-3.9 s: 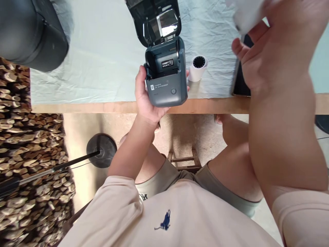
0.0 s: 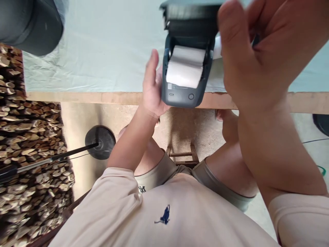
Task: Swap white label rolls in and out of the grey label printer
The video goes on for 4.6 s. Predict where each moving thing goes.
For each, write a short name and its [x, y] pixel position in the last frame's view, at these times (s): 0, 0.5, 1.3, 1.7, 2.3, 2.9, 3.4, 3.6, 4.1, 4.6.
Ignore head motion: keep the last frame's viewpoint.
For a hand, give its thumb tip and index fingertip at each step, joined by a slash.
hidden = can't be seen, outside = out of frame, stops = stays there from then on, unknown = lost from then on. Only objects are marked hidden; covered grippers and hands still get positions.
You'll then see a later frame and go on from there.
grey label printer: [186, 70] [189, 77] [180, 66] [181, 66] [182, 65] [180, 68] [178, 69] [184, 68] [184, 69] [182, 70]
white label roll with wide black core: [218, 47] [218, 47] [218, 47] [211, 51] [211, 25] [192, 33] [175, 65] [184, 67] [180, 65] [179, 63]
white label roll with narrow core: [187, 60] [196, 70] [259, 14] [264, 10] stops
left hand: [158, 49]/[194, 47] [177, 57]/[195, 47] [156, 48]/[189, 39] [156, 47]/[190, 41] [163, 50]/[190, 45] [163, 53]/[188, 48] [166, 59]/[184, 58] [172, 77]/[178, 58] [175, 72]/[181, 56] [166, 56]/[185, 55]
right hand: [233, 12]/outside [198, 76]/[197, 50] [255, 31]/outside [226, 63]/[208, 42] [237, 10]/outside [198, 48]/[196, 22] [192, 82]/[187, 77] [219, 36]/[209, 20] [190, 96]/[185, 91] [190, 85]/[188, 75]

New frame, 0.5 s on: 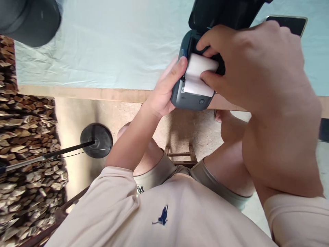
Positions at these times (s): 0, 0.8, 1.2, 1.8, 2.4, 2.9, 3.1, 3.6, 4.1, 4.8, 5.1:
grey label printer: [195, 75] [187, 64] [187, 64] [189, 63] [187, 66] [185, 67] [190, 67] stops
white label roll with wide black core: [227, 46] [227, 46] [218, 50] [227, 21] [204, 29] [183, 62] [190, 65] [187, 63] [188, 61] [192, 89] [193, 91]
white label roll with narrow core: [202, 69] [266, 16] [273, 12] stops
left hand: [185, 55]/[203, 46] [163, 44]/[197, 37] [163, 43]/[198, 39] [171, 46]/[199, 43] [171, 49]/[197, 45] [173, 56]/[191, 56] [178, 75]/[185, 56] [181, 70]/[188, 54] [173, 53]/[193, 53] [173, 62]/[193, 51] [175, 68]/[192, 52]
right hand: [205, 75]/[204, 48] [261, 33]/outside [231, 64]/[214, 42] [254, 7]/outside [208, 46]/[207, 19] [199, 80]/[195, 75] [234, 33]/[224, 17] [196, 95]/[191, 90] [198, 84]/[196, 73] [226, 31]/outside [195, 76]/[200, 25]

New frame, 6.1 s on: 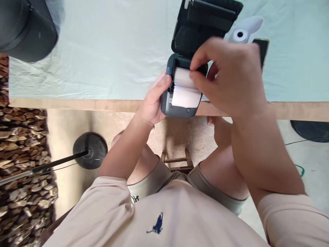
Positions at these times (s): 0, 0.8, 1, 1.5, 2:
grey label printer: [184, 85] [174, 82] [172, 81] [174, 83] [177, 84]
white label roll with wide black core: [186, 80] [203, 61] [206, 57] [208, 61] hidden
white label roll with narrow core: [239, 36] [239, 36] [239, 36] [238, 40] [204, 50]
left hand: [169, 75]/[183, 71] [154, 68]/[177, 68] [152, 69]/[177, 68] [154, 70]/[177, 68] [161, 72]/[175, 66]

